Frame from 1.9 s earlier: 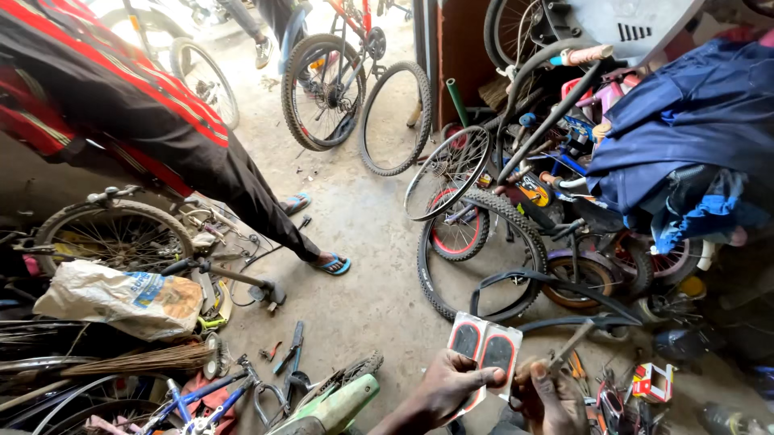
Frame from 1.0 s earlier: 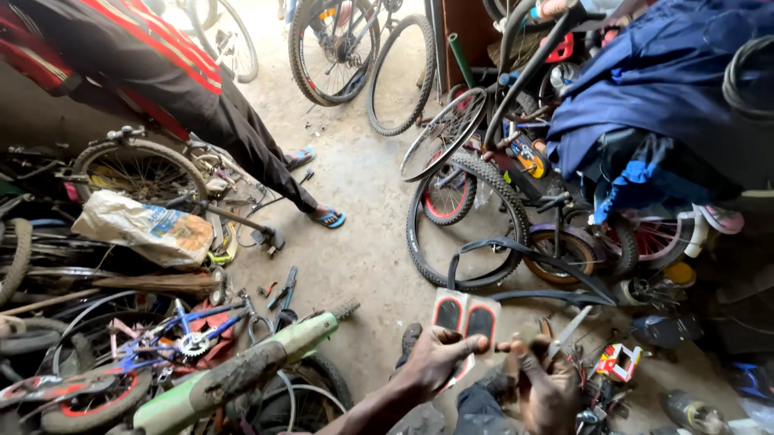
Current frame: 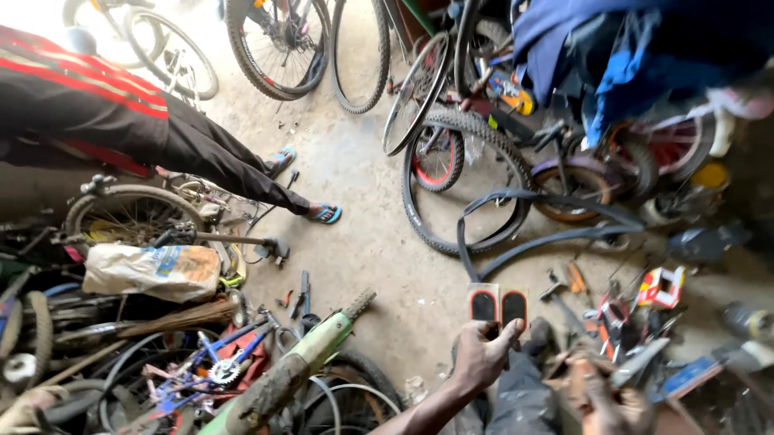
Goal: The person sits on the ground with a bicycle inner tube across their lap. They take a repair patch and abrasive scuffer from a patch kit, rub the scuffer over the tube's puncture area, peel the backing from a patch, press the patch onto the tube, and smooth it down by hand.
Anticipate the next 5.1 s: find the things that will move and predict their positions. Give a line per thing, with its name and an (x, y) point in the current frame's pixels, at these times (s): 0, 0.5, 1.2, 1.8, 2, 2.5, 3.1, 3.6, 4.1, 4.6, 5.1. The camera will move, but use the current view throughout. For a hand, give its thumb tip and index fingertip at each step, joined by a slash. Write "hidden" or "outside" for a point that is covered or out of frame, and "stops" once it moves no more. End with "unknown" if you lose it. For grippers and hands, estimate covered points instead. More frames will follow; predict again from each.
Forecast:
strip of black oval tire patches with red edges: (497, 309) (553, 386) (581, 312) (602, 257) (564, 257) (530, 250) (518, 236) (506, 228) (499, 237) stops
metal scissors: (631, 367) (653, 396) (641, 300) hidden hidden hidden hidden hidden hidden hidden hidden
single tire patch on foil backing: (578, 367) (601, 390) (596, 303) (596, 303) (596, 303) (596, 303) hidden hidden hidden hidden hidden
left hand: (519, 325)/(515, 351) (561, 404)/(557, 418) (582, 323)/(578, 319) (587, 273)/(591, 264) (562, 257)/(563, 253) (522, 244)/(520, 243) (517, 247)/(517, 235) (499, 236)/(500, 230) (506, 241)/(507, 234) (490, 237)/(489, 233) (491, 240)/(491, 234)
right hand: (585, 376)/(586, 362) (629, 392)/(625, 398) (634, 292)/(637, 289) (607, 268)/(605, 263) (566, 267)/(565, 263) (541, 260)/(542, 250) (526, 236)/(523, 231) (519, 224)/(514, 216) (507, 232)/(501, 220) (510, 234)/(501, 232) (512, 233)/(504, 231)

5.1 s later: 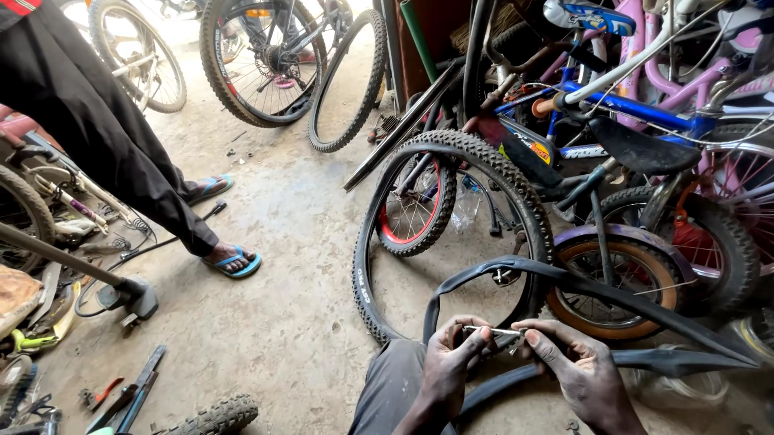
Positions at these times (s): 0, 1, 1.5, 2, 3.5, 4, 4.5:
strip of black oval tire patches with red edges: (496, 331) (497, 335) (508, 348) (508, 351) hidden hidden (196, 69)
left hand: (486, 335)/(487, 325) (484, 342)/(485, 326) (494, 370)/(495, 360) (496, 373)/(493, 361) unknown
right hand: (533, 338)/(514, 331) (529, 347)/(521, 323) (533, 354)/(532, 327) (536, 365)/(530, 342) outside unknown

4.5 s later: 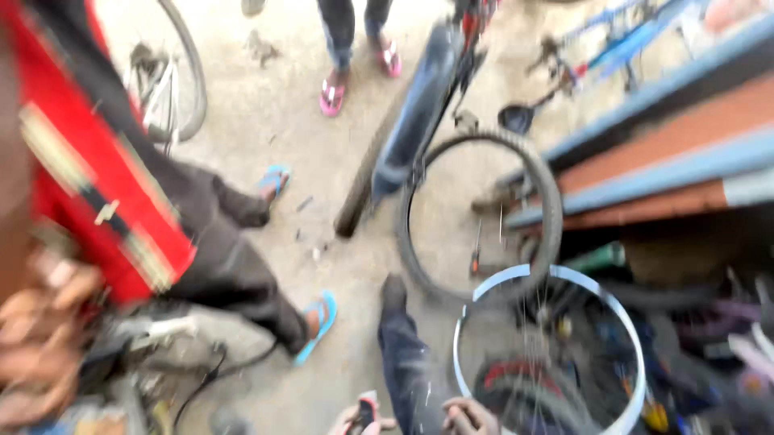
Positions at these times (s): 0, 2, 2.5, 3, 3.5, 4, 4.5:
strip of black oval tire patches with red edges: (365, 412) hidden hidden hidden (419, 233) (592, 295) (615, 313)
right hand: (458, 406)/(451, 403) (387, 123)/(403, 108) (392, 121)/(404, 108) unknown

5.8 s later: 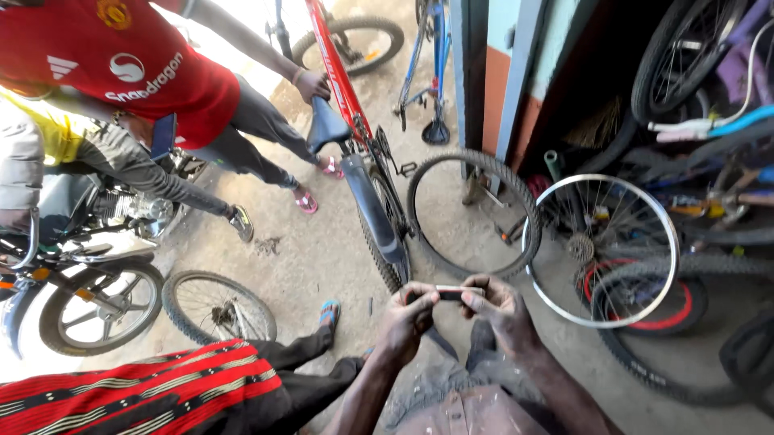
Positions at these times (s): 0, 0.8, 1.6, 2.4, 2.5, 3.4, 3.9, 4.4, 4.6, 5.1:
strip of black oval tire patches with red edges: (447, 292) (432, 319) (442, 308) (446, 305) (446, 307) (430, 315) (436, 308) stops
left hand: (431, 296)/(430, 296) (428, 334)/(427, 323) (440, 325)/(434, 318) (440, 321)/(436, 313) (440, 324)/(437, 316) (421, 311)/(419, 308) stops
right hand: (468, 300)/(464, 288) (448, 315)/(443, 308) (446, 308)/(447, 306) (443, 317)/(446, 316) (444, 318)/(445, 316) (447, 319)/(445, 312) (451, 315)/(454, 318) stops

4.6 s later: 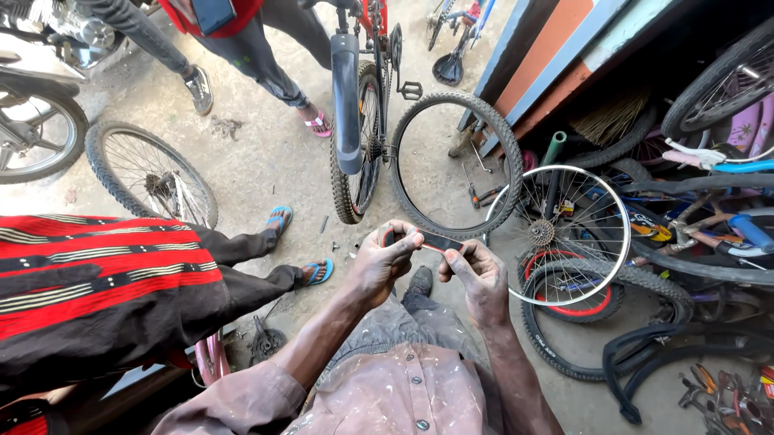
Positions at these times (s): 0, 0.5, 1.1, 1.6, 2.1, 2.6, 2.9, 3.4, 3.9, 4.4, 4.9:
strip of black oval tire patches with red edges: (434, 240) (434, 240) (435, 241) (434, 242) (433, 242) (434, 240) (432, 240) (432, 238) (398, 205) (391, 206) (276, 191)
left hand: (421, 238)/(416, 236) (419, 237)/(415, 236) (418, 238)/(414, 236) (417, 239)/(413, 237) (417, 239)/(413, 236) (418, 238)/(413, 235) (419, 236)/(414, 237) (418, 236)/(414, 235) (379, 204)/(373, 211) (374, 204)/(370, 213) (253, 192)/(260, 187)
right hand: (451, 252)/(450, 259) (450, 251)/(451, 258) (450, 252)/(451, 259) (449, 252)/(450, 260) (448, 253)/(449, 261) (448, 251)/(449, 258) (448, 249)/(448, 258) (447, 247)/(447, 256) (453, 256)/(471, 206) (451, 256)/(470, 206) (603, 244)/(575, 229)

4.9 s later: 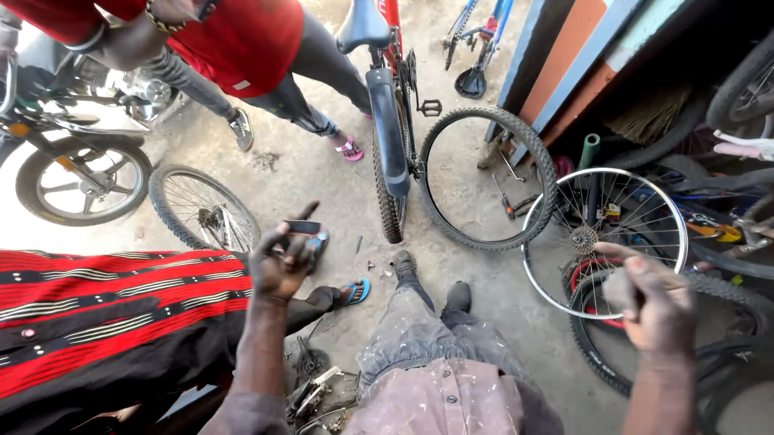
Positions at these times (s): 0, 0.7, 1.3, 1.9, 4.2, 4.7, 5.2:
strip of black oval tire patches with red edges: (302, 227) (383, 261) (445, 291) (418, 266) hidden hidden (479, 212)
left hand: (282, 230)/(288, 224) (377, 244)/(371, 243) (446, 268)/(447, 258) (425, 247)/(409, 212) unknown
right hand: (634, 261)/(602, 246) (476, 286)/(483, 290) (485, 278)/(510, 300) (454, 210)/(451, 174) unknown

